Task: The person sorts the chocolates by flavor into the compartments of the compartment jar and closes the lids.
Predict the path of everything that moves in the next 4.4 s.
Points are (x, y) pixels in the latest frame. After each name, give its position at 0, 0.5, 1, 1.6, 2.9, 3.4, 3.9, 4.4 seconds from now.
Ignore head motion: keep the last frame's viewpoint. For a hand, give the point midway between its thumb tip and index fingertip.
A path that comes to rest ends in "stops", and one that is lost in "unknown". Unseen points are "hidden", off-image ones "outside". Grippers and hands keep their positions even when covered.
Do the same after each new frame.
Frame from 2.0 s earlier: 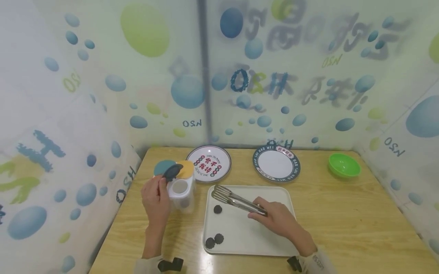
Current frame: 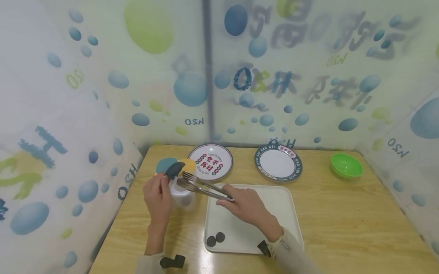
metal tongs: (208, 188) (207, 193) (220, 202) (238, 216) (244, 233) (246, 220) (237, 201) (232, 201)
round dark chocolate: (220, 237) (220, 237) (220, 237) (220, 237) (222, 231) (220, 218) (200, 202) (205, 191)
right hand: (218, 201) (218, 203) (228, 210) (245, 227) (254, 240) (253, 229) (246, 213) (239, 210)

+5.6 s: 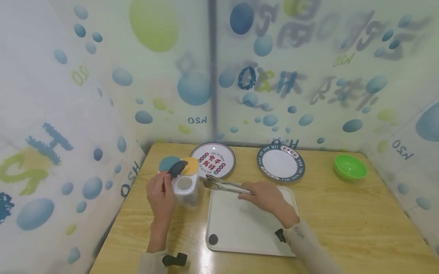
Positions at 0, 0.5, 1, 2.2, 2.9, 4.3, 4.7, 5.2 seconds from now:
metal tongs: (229, 187) (229, 177) (213, 185) (224, 196) (236, 220) (239, 236) (241, 219) (227, 196)
round dark chocolate: (206, 183) (203, 170) (185, 179) hidden hidden hidden hidden hidden
round dark chocolate: (213, 239) (213, 239) (213, 239) (213, 239) (213, 239) (214, 235) (215, 217) (199, 189)
right hand: (236, 194) (238, 189) (225, 196) (235, 206) (244, 229) (248, 241) (250, 226) (235, 203)

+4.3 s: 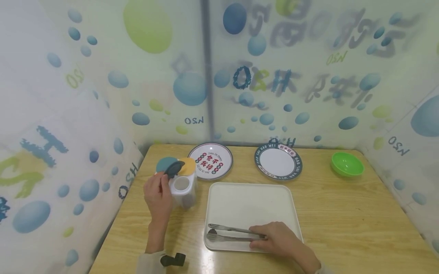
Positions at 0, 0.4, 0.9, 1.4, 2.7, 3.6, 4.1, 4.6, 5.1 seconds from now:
metal tongs: (237, 234) (238, 218) (223, 195) (214, 183) (242, 225) (236, 193) (216, 184) (211, 186) (242, 188)
round dark chocolate: (212, 234) (212, 216) (196, 189) (217, 216) (216, 223) (207, 185) (186, 177) hidden hidden
right hand: (245, 239) (247, 224) (231, 202) (224, 194) (252, 231) (245, 203) (226, 193) (223, 196) (249, 198)

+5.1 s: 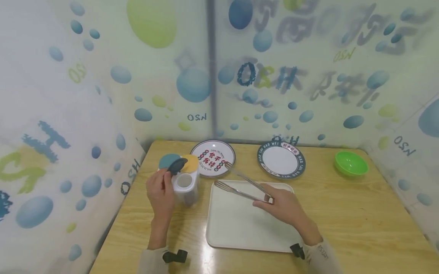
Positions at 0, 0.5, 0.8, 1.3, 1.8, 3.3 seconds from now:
metal tongs: (246, 187) (295, 190) (319, 199) (325, 217) (325, 219) (326, 221)
dark blue jar lid: (177, 165) (178, 165) (178, 165) (178, 166) (178, 167) (184, 180)
right hand: (252, 196) (297, 201) (322, 211) (322, 226) (322, 227) (189, 168)

